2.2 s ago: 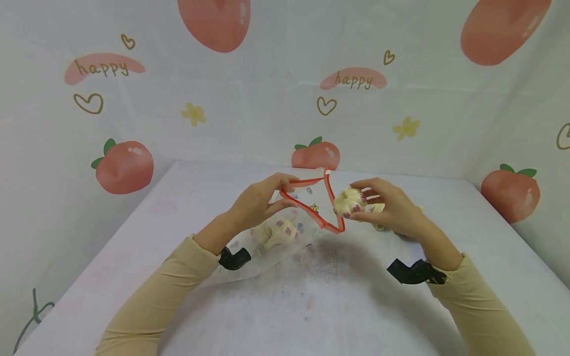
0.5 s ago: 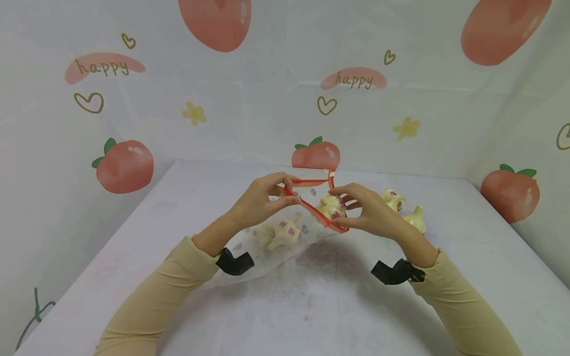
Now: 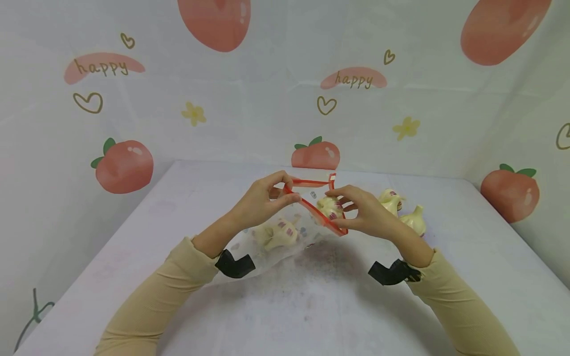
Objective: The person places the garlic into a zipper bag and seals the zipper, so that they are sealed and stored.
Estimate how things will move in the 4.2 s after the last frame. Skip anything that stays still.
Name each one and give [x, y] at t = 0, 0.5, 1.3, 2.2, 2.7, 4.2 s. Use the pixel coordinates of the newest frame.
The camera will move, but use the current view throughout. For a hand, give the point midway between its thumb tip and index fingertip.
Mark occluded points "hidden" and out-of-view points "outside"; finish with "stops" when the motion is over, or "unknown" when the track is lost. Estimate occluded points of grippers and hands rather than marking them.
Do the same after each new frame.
clear zipper bag with red rim: [287, 227] [287, 228] [285, 219] [280, 206] [283, 213] [285, 217]
garlic bulb: [330, 209] [311, 226] [307, 217] [293, 210] [293, 218] [292, 223]
left hand: [293, 198] [292, 195] [284, 188] [270, 170] [276, 177] [283, 182]
right hand: [327, 211] [326, 211] [354, 201] [389, 196] [414, 195] [412, 221]

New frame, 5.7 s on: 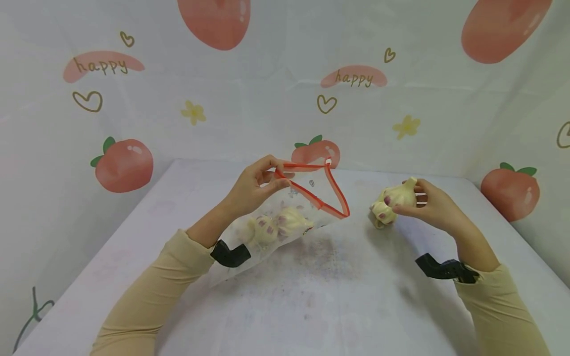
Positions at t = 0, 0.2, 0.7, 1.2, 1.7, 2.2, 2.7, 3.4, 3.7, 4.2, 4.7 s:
garlic bulb: [402, 198] [398, 195] [390, 189] [378, 184] [367, 183] [355, 186] [346, 188] [336, 190] [335, 189] [334, 192] [308, 211]
right hand: [399, 196] [396, 193] [387, 188] [376, 185] [363, 185] [351, 187] [344, 191] [334, 192] stops

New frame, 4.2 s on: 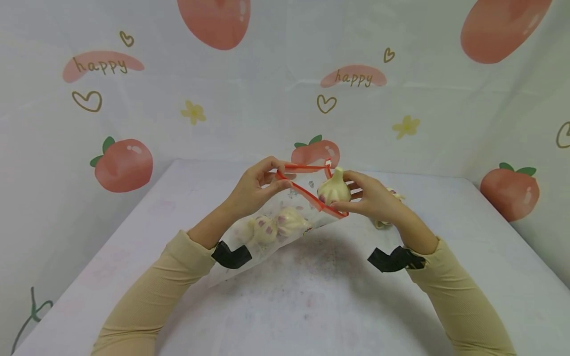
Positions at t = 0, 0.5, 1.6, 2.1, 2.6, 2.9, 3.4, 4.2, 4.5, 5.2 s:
garlic bulb: [334, 192] [308, 211] [308, 213] stops
garlic bulb: [381, 223] [381, 223] [381, 223] [381, 223] [381, 223] [381, 223] [381, 223] [381, 207] [381, 205] [386, 199]
right hand: [332, 195] [330, 194] [365, 190] [381, 190] [395, 192] [396, 199] [390, 207] [383, 212] [385, 211] [389, 204]

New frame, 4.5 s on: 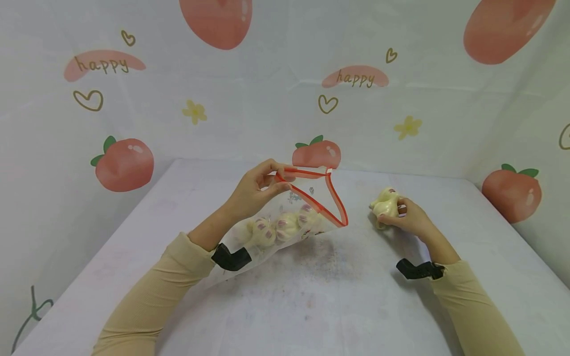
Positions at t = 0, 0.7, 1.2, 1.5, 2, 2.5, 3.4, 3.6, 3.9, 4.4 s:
garlic bulb: [386, 210] [390, 204] [391, 201] [390, 200] [388, 198] [387, 197] [379, 193] [376, 191] [371, 189] [353, 192]
right hand: [386, 212] [391, 205] [391, 202] [390, 201] [388, 200] [385, 200] [377, 195] [375, 194] [368, 193] [354, 193]

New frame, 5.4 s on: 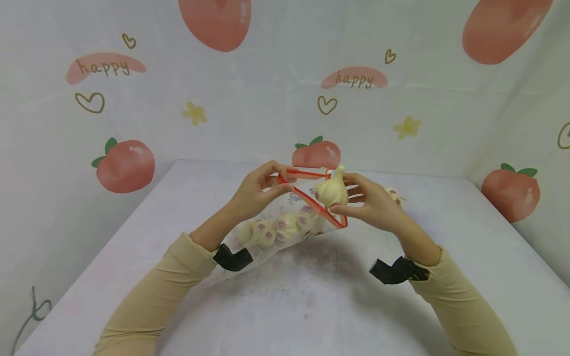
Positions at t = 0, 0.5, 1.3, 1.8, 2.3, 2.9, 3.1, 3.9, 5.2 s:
garlic bulb: [332, 192] [327, 191] [317, 198] [307, 203] [301, 208] [282, 232] [275, 234] [264, 235] [263, 236]
right hand: [332, 195] [328, 194] [318, 199] [312, 204] [308, 207] [315, 205] [321, 203] [360, 193] [393, 191]

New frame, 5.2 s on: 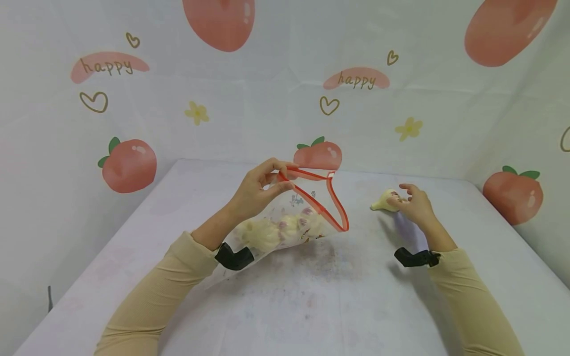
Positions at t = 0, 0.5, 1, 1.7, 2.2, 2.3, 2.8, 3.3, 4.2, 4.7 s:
garlic bulb: [389, 201] [389, 201] [390, 200] [391, 199] [389, 193] [389, 192] [387, 188] [382, 184] [374, 178] [367, 177]
right hand: [394, 192] [395, 194] [394, 199] [393, 200] [392, 194] [392, 193] [391, 189] [385, 185] [377, 181] [371, 182]

